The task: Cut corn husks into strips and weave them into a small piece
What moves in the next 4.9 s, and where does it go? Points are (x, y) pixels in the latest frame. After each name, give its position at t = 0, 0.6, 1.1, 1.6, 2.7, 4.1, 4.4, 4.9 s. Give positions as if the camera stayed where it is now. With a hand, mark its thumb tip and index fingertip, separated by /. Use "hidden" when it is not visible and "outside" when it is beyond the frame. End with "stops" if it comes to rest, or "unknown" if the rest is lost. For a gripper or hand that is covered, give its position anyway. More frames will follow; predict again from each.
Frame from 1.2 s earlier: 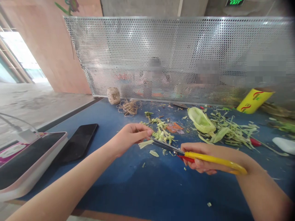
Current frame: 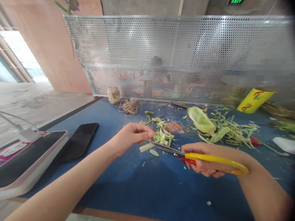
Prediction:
scissors with yellow and red handles: (193, 158) (192, 159) (192, 160) (190, 161) (193, 145) (175, 135) (175, 135) (173, 136)
woven corn husk piece: (158, 136) (158, 137) (159, 139) (159, 140) (147, 116) (159, 133) stops
left hand: (155, 135)/(153, 137) (156, 135)/(154, 136) (156, 137)/(155, 137) (158, 138)/(157, 138) (142, 118)/(141, 115) (161, 134)/(159, 136) (164, 140)/(159, 136) (162, 138)/(158, 135)
right hand: (191, 164)/(189, 164) (191, 167)/(188, 168) (190, 172)/(188, 167) (186, 171)/(185, 168) (191, 149)/(185, 150) (163, 144)/(172, 133) (160, 145)/(171, 134) (161, 143)/(169, 134)

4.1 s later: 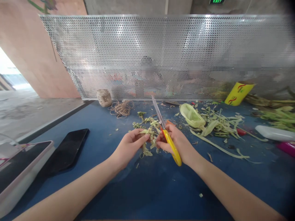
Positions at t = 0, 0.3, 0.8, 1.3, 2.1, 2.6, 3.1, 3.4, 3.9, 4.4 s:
scissors with yellow and red handles: (166, 134) (166, 134) (165, 136) (171, 133) (165, 147) (166, 152) (167, 150) (166, 149) (168, 149) (168, 148)
woven corn husk piece: (150, 133) (149, 135) (149, 134) (140, 129) (123, 118) (124, 120) (127, 122) stops
left hand: (151, 135)/(150, 137) (155, 140)/(151, 137) (153, 138)/(149, 136) (148, 131)/(143, 131) (131, 120)/(128, 119) (132, 120)/(130, 121) (135, 123)/(133, 124) stops
right hand: (155, 144)/(163, 133) (151, 146)/(162, 134) (153, 144)/(160, 134) (156, 139)/(166, 128) (154, 156)/(162, 150) (154, 150)/(163, 158) (152, 149)/(163, 154) (153, 147)/(163, 154) (154, 144)/(163, 155) (155, 145)/(164, 154)

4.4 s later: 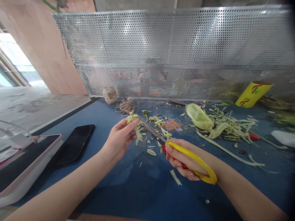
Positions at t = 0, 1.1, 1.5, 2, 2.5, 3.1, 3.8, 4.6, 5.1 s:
woven corn husk piece: (133, 118) (135, 118) (134, 118) (135, 118) (136, 119) (139, 121) (139, 120) (134, 119) (136, 122)
left hand: (141, 121)/(139, 121) (138, 120)/(139, 122) (138, 119)/(138, 121) (139, 120)/(139, 122) (140, 121)/(140, 122) (143, 123)/(138, 123) (143, 122)/(136, 117) (136, 119)/(136, 112) (139, 122)/(139, 117)
right hand: (160, 145)/(168, 155) (160, 145)/(169, 156) (160, 147)/(169, 157) (160, 146)/(168, 156) (161, 145)/(166, 157) (164, 142)/(169, 155) (160, 148)/(167, 154) (166, 150)/(172, 152) (165, 154)/(173, 152)

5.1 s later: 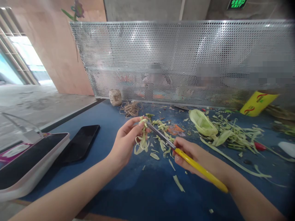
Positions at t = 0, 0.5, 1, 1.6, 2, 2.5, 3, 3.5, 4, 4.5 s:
scissors with yellow and red handles: (181, 153) (180, 153) (181, 155) (183, 154) (189, 141) (183, 138) (181, 141) (191, 145) stops
woven corn husk piece: (143, 125) (145, 127) (144, 126) (143, 126) (144, 123) (167, 145) (167, 145) (151, 130) stops
left hand: (146, 124)/(146, 120) (148, 126)/(145, 125) (148, 127)/(144, 125) (147, 126)/(144, 124) (148, 123)/(146, 121) (170, 151)/(164, 135) (168, 149)/(167, 145) (154, 135)/(153, 112) (150, 131)/(153, 119) (151, 133)/(155, 122)
right hand: (170, 158)/(178, 157) (169, 159)/(178, 157) (168, 163)/(178, 157) (170, 161)/(182, 159) (175, 142)/(185, 147) (170, 147)/(178, 138) (169, 148)/(178, 138) (181, 151)/(191, 143) (183, 151)/(195, 144) (184, 152)/(196, 147)

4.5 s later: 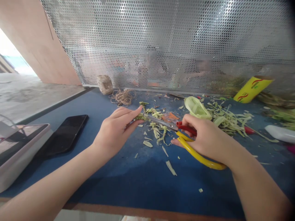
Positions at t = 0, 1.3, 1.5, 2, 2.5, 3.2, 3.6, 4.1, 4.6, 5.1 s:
scissors with yellow and red handles: (183, 133) (244, 102) (223, 108) (174, 124) (197, 109) (203, 105) (206, 104) (210, 102) (275, 84) (203, 107)
woven corn husk piece: (141, 117) (142, 117) (148, 123) (161, 129) (182, 112) (189, 107) (190, 107) (194, 105) (234, 87) (183, 114)
flat rectangular husk offcut: (171, 168) (171, 168) (171, 168) (171, 168) (171, 168) (171, 168) (171, 168) (179, 164) hidden hidden
left hand: (141, 121)/(145, 109) (143, 121)/(144, 113) (148, 126)/(147, 121) (157, 139)/(155, 117) (152, 140)/(151, 121) (174, 148)/(178, 146) (173, 171)/(177, 150) (177, 158)/(181, 164) unknown
right hand: (176, 140)/(188, 134) (250, 85)/(228, 110) (227, 88)/(210, 109) (161, 133)/(169, 124) (185, 108)/(192, 109) (191, 105)/(200, 105) (192, 104)/(202, 104) (196, 102)/(207, 103) (238, 91)/(263, 89) (186, 114)/(197, 108)

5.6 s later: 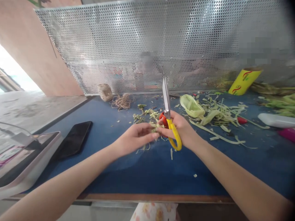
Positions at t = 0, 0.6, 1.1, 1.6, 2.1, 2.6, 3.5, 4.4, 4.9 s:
scissors with yellow and red handles: (169, 121) (168, 119) (170, 117) (171, 116) (165, 121) (167, 119) (177, 119) (194, 130) (194, 130)
woven corn husk piece: (156, 128) (151, 131) (154, 127) (155, 128) (153, 129) (155, 129) (147, 122) (152, 129) (154, 131)
left hand: (158, 134)/(160, 128) (155, 137)/(157, 144) (150, 132)/(151, 120) (148, 132)/(151, 128) (147, 132)/(150, 133) (148, 134)/(151, 133) (144, 123)/(146, 128) (152, 132)/(152, 138) (153, 136)/(153, 138)
right hand: (157, 131)/(162, 120) (156, 131)/(161, 123) (158, 126)/(164, 117) (159, 128)/(164, 118) (154, 133)/(159, 121) (155, 133)/(160, 121) (169, 125)/(177, 119) (156, 130)/(155, 133) (161, 131)/(161, 135)

